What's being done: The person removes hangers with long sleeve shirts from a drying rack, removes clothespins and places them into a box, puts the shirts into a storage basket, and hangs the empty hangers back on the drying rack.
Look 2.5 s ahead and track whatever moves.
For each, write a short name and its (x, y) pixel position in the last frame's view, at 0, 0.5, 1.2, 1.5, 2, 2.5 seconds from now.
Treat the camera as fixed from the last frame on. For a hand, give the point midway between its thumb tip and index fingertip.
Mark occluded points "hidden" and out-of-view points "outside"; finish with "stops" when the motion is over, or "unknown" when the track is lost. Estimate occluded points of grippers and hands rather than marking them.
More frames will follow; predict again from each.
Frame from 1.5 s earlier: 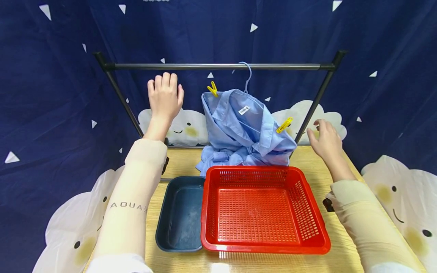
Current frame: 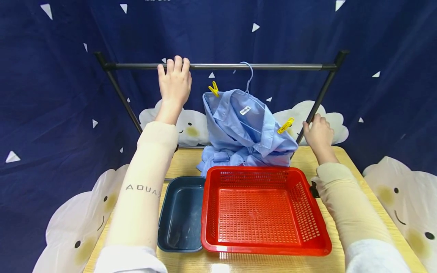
black drying rack: (221, 67) (221, 67) (226, 67) (229, 67) (235, 67) (242, 67)
left hand: (189, 66) (191, 65) (196, 65) (199, 65) (205, 65) (211, 65)
right hand: (311, 122) (311, 123) (315, 123) (317, 123) (323, 123) (328, 123)

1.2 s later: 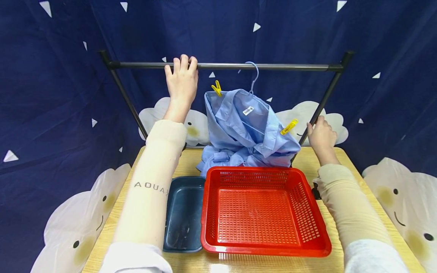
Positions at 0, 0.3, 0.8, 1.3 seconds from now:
black drying rack: (226, 67) (229, 66) (236, 67) (242, 67)
left hand: (196, 64) (199, 64) (206, 64) (211, 64)
right hand: (315, 123) (318, 123) (324, 123) (329, 123)

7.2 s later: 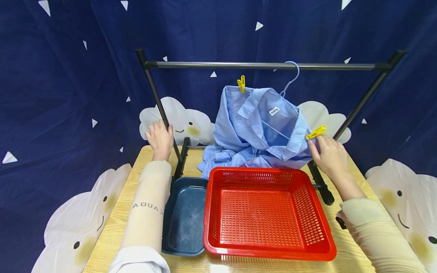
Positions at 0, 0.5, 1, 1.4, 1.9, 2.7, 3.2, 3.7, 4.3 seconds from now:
light blue long sleeve shirt: (262, 134) (262, 134) (262, 135) (261, 136) (263, 134) (267, 130) (266, 132) (263, 139) (259, 147)
light blue wire hanger: (283, 94) (282, 94) (282, 94) (278, 95) (281, 90) (288, 85) (286, 92) (278, 105) (269, 120)
right hand: (315, 142) (314, 142) (316, 143) (319, 140) (322, 136) (329, 134) (330, 139) (326, 146) (320, 153)

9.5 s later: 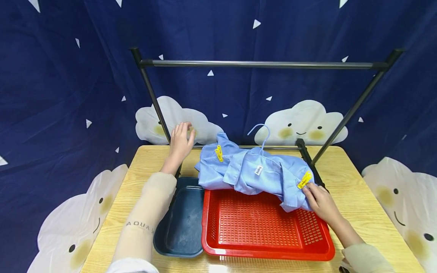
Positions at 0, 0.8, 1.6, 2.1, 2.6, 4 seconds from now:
yellow clothespin: (219, 154) (219, 154) (220, 153) (219, 153) (216, 149) (194, 156)
left hand: (195, 128) (221, 147) (222, 149) (222, 148) (216, 144) (198, 157)

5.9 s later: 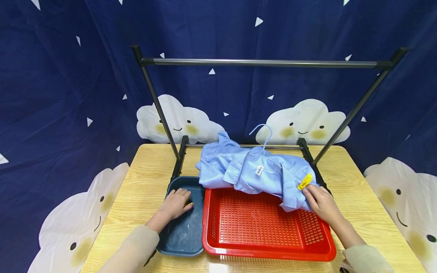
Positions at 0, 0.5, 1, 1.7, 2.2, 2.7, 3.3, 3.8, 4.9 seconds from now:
light blue long sleeve shirt: (254, 171) (254, 172) (254, 171) (254, 171) (255, 171) (255, 172) (255, 181) (257, 184) (249, 166)
light blue wire hanger: (264, 155) (264, 155) (264, 155) (264, 154) (264, 154) (263, 153) (263, 145) (263, 145) (263, 153)
left hand: (194, 199) (195, 202) (195, 203) (196, 193) (206, 177) (231, 167) (272, 160) (291, 161) (315, 175)

